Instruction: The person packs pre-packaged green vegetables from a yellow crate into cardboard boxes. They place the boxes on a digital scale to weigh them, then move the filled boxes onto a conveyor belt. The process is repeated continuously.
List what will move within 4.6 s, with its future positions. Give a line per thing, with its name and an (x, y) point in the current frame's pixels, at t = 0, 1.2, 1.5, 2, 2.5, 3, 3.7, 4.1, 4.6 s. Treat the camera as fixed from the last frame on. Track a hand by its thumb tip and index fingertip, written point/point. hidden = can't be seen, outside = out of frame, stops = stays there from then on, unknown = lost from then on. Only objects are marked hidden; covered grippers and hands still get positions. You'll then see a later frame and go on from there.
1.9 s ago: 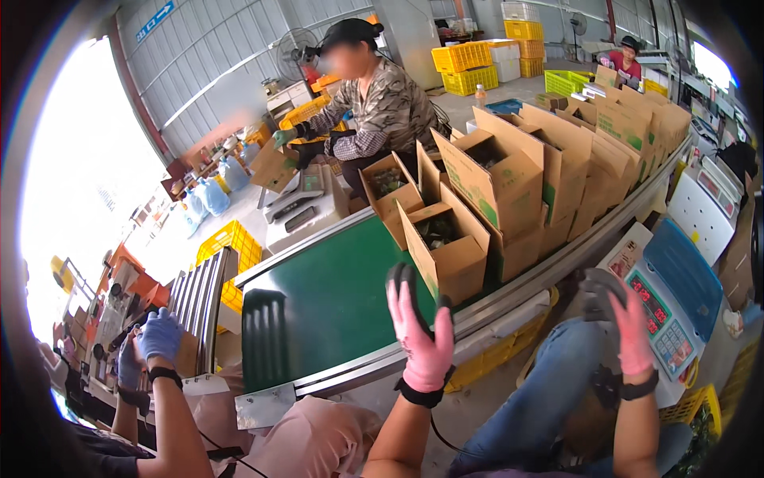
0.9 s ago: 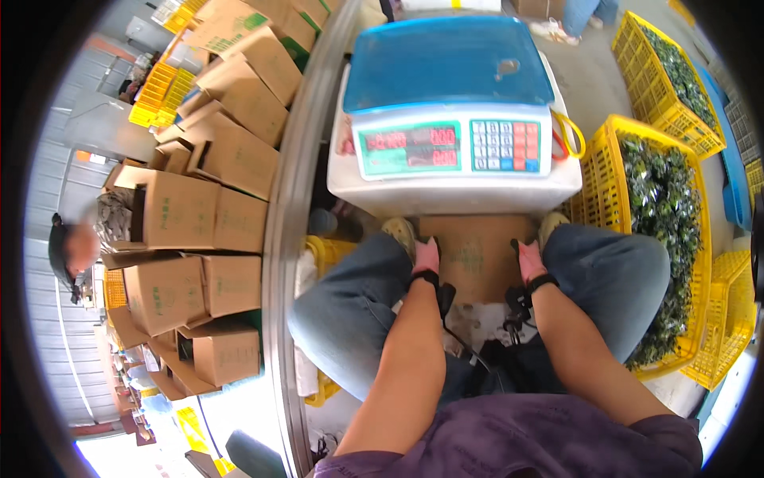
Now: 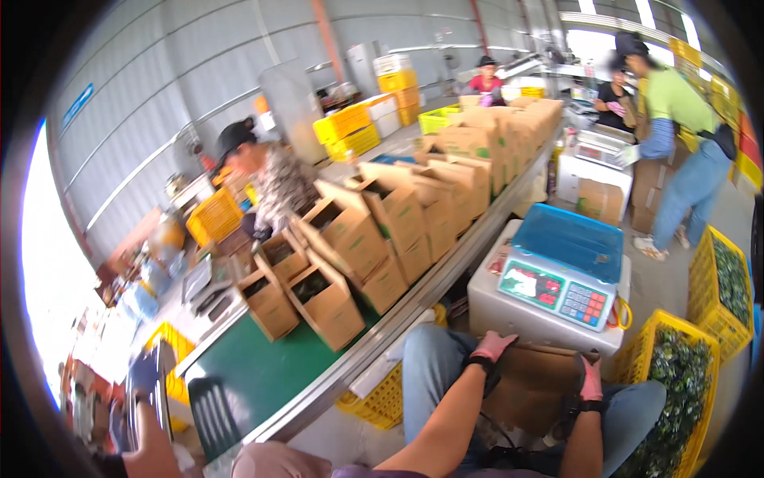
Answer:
left hand: (516, 337)/(507, 344) (536, 394)/(523, 374) (534, 380)/(530, 345) (531, 379)/(538, 357) (515, 398)/(534, 355) (522, 395)/(537, 358) (543, 398)/(554, 362) unknown
right hand: (580, 359)/(592, 348) (560, 366)/(566, 356) (556, 373)/(556, 376) (711, 390)/(720, 383) (626, 413)/(645, 403) (646, 450)/(661, 443) (642, 445)/(650, 431) (645, 442)/(655, 429) (645, 439)/(655, 427)

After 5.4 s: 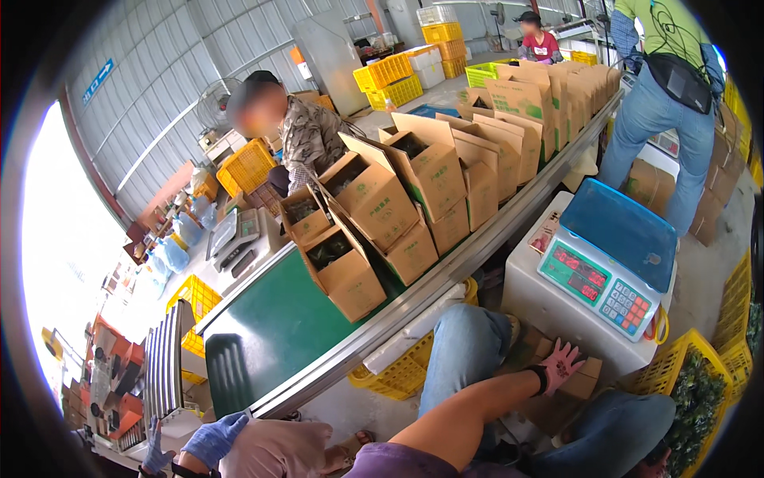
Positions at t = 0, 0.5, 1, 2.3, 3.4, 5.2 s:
cardboard box with green print: (563, 388) (569, 373) (595, 350) (668, 447) (699, 398) (647, 219)
left hand: (550, 397)/(580, 358) (563, 385)/(581, 337) (581, 364)/(585, 305) (686, 428)/(680, 424) (701, 368)/(701, 377) (599, 196)/(600, 198)

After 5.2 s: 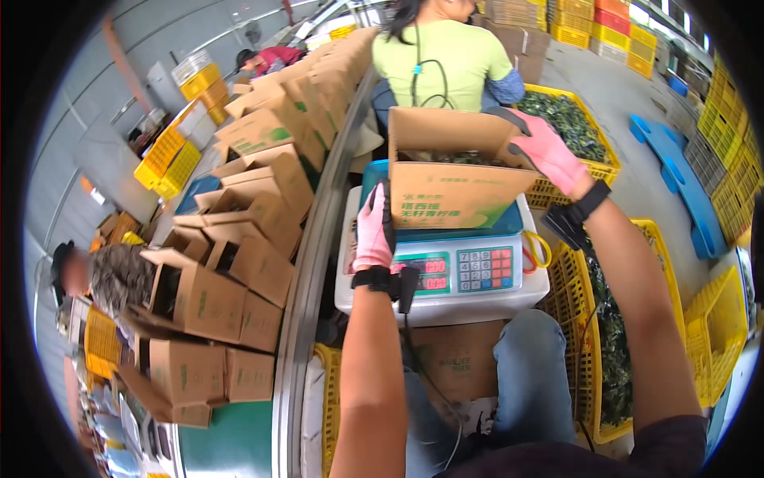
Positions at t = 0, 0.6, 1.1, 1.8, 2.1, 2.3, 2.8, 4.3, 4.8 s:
cardboard box with green print: (456, 173) (443, 176) (443, 176) (443, 176) (443, 176) (443, 176) (443, 176) (442, 183) (440, 182)
left hand: (383, 187)/(388, 183) (305, 212)/(308, 203) (298, 219)/(301, 212) (307, 214)/(306, 201) (347, 192)/(338, 179) (373, 212)/(342, 189) (420, 201)/(385, 174) (408, 195)/(382, 170) (365, 192)/(341, 176)
right hand: (506, 141)/(494, 111) (529, 128)/(524, 102) (614, 342)/(630, 337) (590, 297)/(604, 275) (623, 290)/(626, 279) (613, 294)/(630, 271) (594, 271)/(593, 257) (465, 175)/(462, 152) (429, 119)/(418, 89)

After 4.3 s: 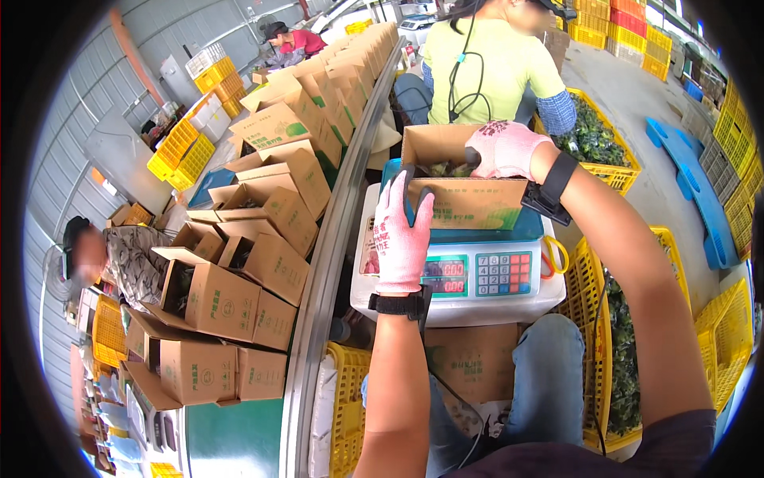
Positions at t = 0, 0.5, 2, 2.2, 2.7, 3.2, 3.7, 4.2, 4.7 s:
plastic-wrapped green fruit: hidden hidden hidden hidden (494, 116) (657, 340) hidden hidden hidden
left hand: (428, 197)/(402, 170) (385, 193)/(360, 175) (450, 196)/(421, 166) unknown
right hand: (484, 177)/(481, 154) (451, 120)/(440, 89) (471, 182)/(452, 165) (471, 187)/(452, 170) (523, 124)/(503, 94) (654, 351)/(660, 335) (605, 284)/(617, 262) (630, 330)/(641, 317) (595, 267)/(600, 257)

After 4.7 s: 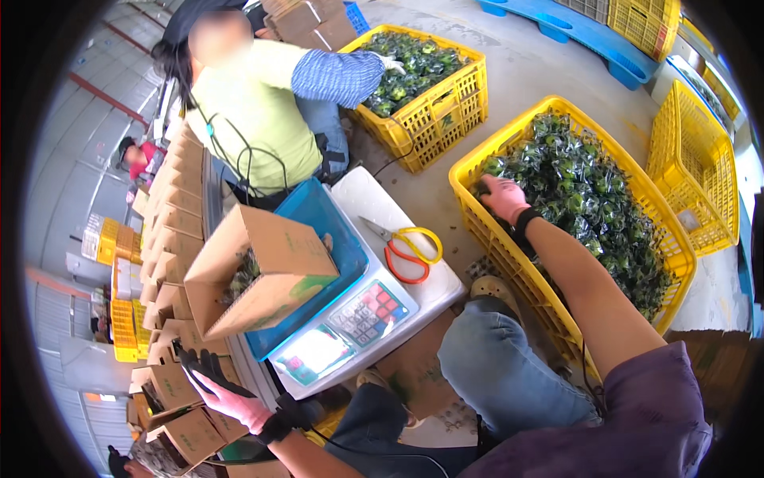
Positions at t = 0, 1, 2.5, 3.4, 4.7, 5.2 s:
cardboard box with green print: (259, 272) (236, 263) (279, 204) (231, 462) outside outside
plastic-wrapped green fruit: (482, 189) (249, 241) hidden hidden hidden hidden
left hand: (193, 374)/(185, 358) (230, 283)/(210, 273) (237, 241)/(234, 241) outside/(246, 472) outside outside
right hand: (484, 196)/(484, 181) (252, 238)/(248, 238) (308, 152)/(295, 157) (243, 366)/(235, 347) outside (336, 369)/(323, 371)

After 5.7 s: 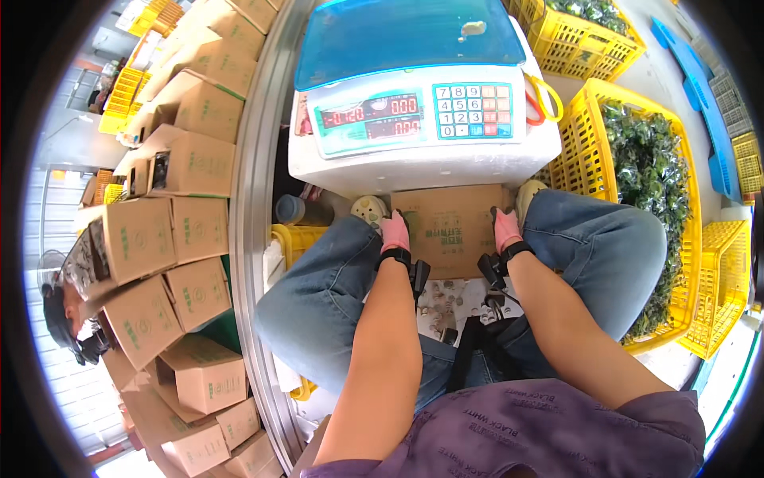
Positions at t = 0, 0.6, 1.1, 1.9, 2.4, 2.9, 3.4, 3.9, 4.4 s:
cardboard box with green print: (448, 229) (434, 226) (445, 225) (447, 233) (445, 228) (457, 227) (447, 228) (468, 209) (698, 202)
left hand: (394, 215)/(387, 220) (378, 216)/(378, 190) (392, 200)/(388, 206) (459, 255)/(426, 216) (438, 223)/(419, 185) (438, 263)/(429, 195) (428, 260)/(427, 198) (413, 255)/(399, 172) (676, 174)/(668, 144)
right hand: (488, 209)/(499, 209) (493, 176)/(513, 180) (501, 197)/(488, 185) (470, 205)/(473, 188) (582, 208)/(587, 176) (622, 206)/(647, 175) (638, 280)/(647, 251) (625, 276)/(627, 253) (654, 315)/(681, 284)

